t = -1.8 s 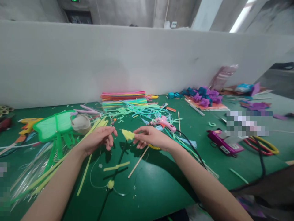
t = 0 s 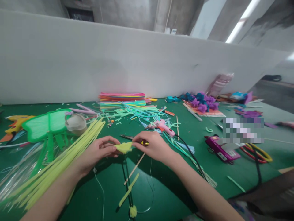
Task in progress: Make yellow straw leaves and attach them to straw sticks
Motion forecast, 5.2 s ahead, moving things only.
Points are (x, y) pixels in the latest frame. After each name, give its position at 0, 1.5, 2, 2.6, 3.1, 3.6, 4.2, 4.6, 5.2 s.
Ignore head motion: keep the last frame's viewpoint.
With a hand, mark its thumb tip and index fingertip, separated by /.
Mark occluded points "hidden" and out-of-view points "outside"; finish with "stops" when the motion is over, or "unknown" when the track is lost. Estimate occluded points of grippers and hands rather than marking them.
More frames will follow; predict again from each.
yellow pipe-cleaner leaf ornament: (124, 148) (114, 152) (114, 152) (114, 152) (113, 153) (115, 153) (117, 151) stops
scissors with red and yellow handles: (143, 142) (141, 131) (146, 138) (144, 138) (143, 139) (142, 139) (142, 138) (138, 150) (138, 150)
left hand: (119, 147)/(120, 146) (117, 151)/(120, 148) (117, 150)/(121, 147) (115, 153)/(121, 146) (115, 155)/(118, 146) (117, 155)/(121, 147) (118, 154)/(123, 147) stops
right hand: (134, 144)/(133, 143) (150, 140)/(141, 124) (147, 151)/(145, 132) (149, 141)/(142, 133) (148, 136)/(143, 133) (144, 135)/(145, 133) (141, 142)/(145, 135) (123, 145)/(127, 150) (120, 147)/(126, 149)

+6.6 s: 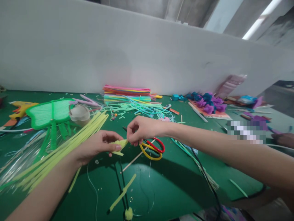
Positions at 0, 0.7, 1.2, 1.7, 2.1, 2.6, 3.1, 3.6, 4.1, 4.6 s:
yellow pipe-cleaner leaf ornament: (121, 144) (117, 147) (118, 148) (117, 148) (118, 145) (121, 143) (124, 142) (125, 143) (127, 143) (125, 129)
left hand: (124, 147)/(125, 144) (122, 139)/(123, 144) (123, 144)/(122, 144) (122, 144)/(122, 143) (121, 142)/(118, 144) (123, 143)/(121, 148) (124, 141)/(123, 147) (126, 138)/(126, 140) (128, 137)/(129, 138) (116, 127)/(118, 130)
right hand: (129, 143)/(132, 143) (123, 144)/(129, 148) (124, 150)/(128, 151) (126, 143)/(129, 147) (126, 136)/(127, 144) (125, 135)/(124, 144) (128, 135)/(127, 144) (130, 135)/(134, 141) (133, 131)/(136, 138) (142, 117)/(133, 129)

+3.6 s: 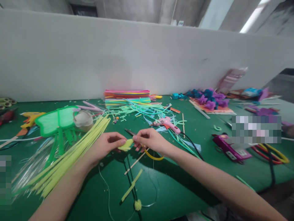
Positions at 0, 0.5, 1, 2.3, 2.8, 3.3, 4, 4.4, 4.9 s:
yellow pipe-cleaner leaf ornament: (127, 145) (128, 144) (126, 132) (126, 139) (129, 131) (127, 136) (134, 139) (138, 143) (135, 141)
left hand: (128, 140)/(127, 142) (129, 139)/(130, 140) (118, 131)/(120, 132) (117, 131)/(117, 136) (119, 134)/(121, 129) (122, 135)/(123, 129) (133, 143)/(133, 138) (137, 146)/(135, 147) (134, 143)/(130, 137)
right hand: (131, 137)/(135, 143) (133, 133)/(137, 140) (142, 119)/(134, 130) (126, 137)/(123, 137) (129, 127)/(126, 125) (124, 147)/(116, 134) (123, 130)/(123, 130) (121, 124)/(117, 130) (147, 120)/(144, 113)

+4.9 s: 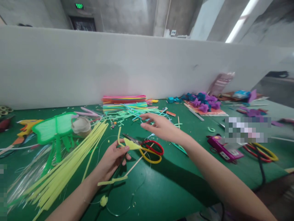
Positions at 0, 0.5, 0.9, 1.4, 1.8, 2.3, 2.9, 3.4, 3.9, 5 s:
yellow pipe-cleaner leaf ornament: (131, 145) (132, 143) (134, 146) (139, 153) (142, 156) stops
pink hot glue gun: (162, 126) (162, 126) (167, 116) (151, 125) (148, 129) stops
left hand: (131, 147)/(127, 142) (129, 149)/(126, 144) (132, 150)/(129, 146) (135, 157)/(133, 152) (138, 160)/(135, 156) stops
right hand: (143, 124)/(140, 117) (161, 130)/(167, 128) (163, 121)/(170, 117) (151, 131)/(154, 130) (149, 135)/(150, 131) stops

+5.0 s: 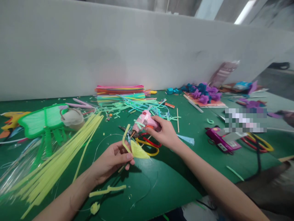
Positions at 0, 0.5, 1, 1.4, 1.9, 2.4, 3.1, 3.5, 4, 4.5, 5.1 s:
yellow pipe-cleaner leaf ornament: (138, 151) (139, 152) (139, 151) (139, 152) (138, 152) (138, 151) (137, 153) (138, 152) (130, 139) (123, 130) (123, 110)
pink hot glue gun: (145, 121) (145, 121) (154, 115) (168, 114) (186, 121) (171, 129) (176, 132) stops
left hand: (135, 155)/(132, 151) (135, 155)/(132, 152) (135, 155)/(133, 150) (135, 156)/(132, 152) (135, 156)/(133, 150) (135, 156)/(133, 150) (134, 156)/(129, 154) (136, 158)/(129, 156) (130, 145)/(127, 142) (121, 135)/(120, 128) (127, 113)/(126, 99)
right hand: (145, 128)/(148, 123) (145, 128)/(148, 123) (153, 120)/(158, 122) (166, 118)/(171, 120) (185, 124)/(191, 126) (170, 134)/(180, 130) (131, 128)/(133, 132) (134, 126)/(136, 133) (132, 150)/(126, 148) (131, 142)/(120, 137) (133, 121)/(124, 117)

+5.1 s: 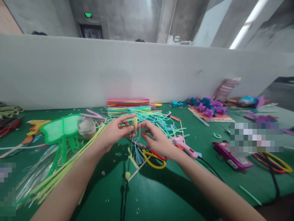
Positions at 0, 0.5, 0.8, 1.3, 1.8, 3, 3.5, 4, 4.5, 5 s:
yellow pipe-cleaner leaf ornament: (135, 123) (130, 114) (132, 115) (133, 117) (130, 119) (127, 126) (127, 146) (131, 151) (130, 151) (137, 157)
scissors with red and yellow handles: (149, 154) (149, 154) (149, 154) (149, 154) (149, 154) (149, 151) (150, 151) (162, 148) (161, 150) (153, 145)
left hand: (138, 126)/(137, 114) (134, 119)/(124, 99) (136, 120)/(125, 99) (137, 121)/(129, 102) (134, 123)/(128, 107) (127, 132)/(127, 121) (125, 149)/(127, 137) (128, 155)/(131, 142) (127, 157)/(130, 143) (131, 162)/(134, 148)
right hand: (143, 133)/(135, 130) (155, 105)/(151, 110) (144, 114)/(143, 118) (143, 116)/(142, 122) (144, 110)/(139, 121) (157, 150)/(153, 146) (154, 155)/(150, 146) (165, 149)/(159, 141) (167, 148)/(157, 143) (156, 147)/(150, 137)

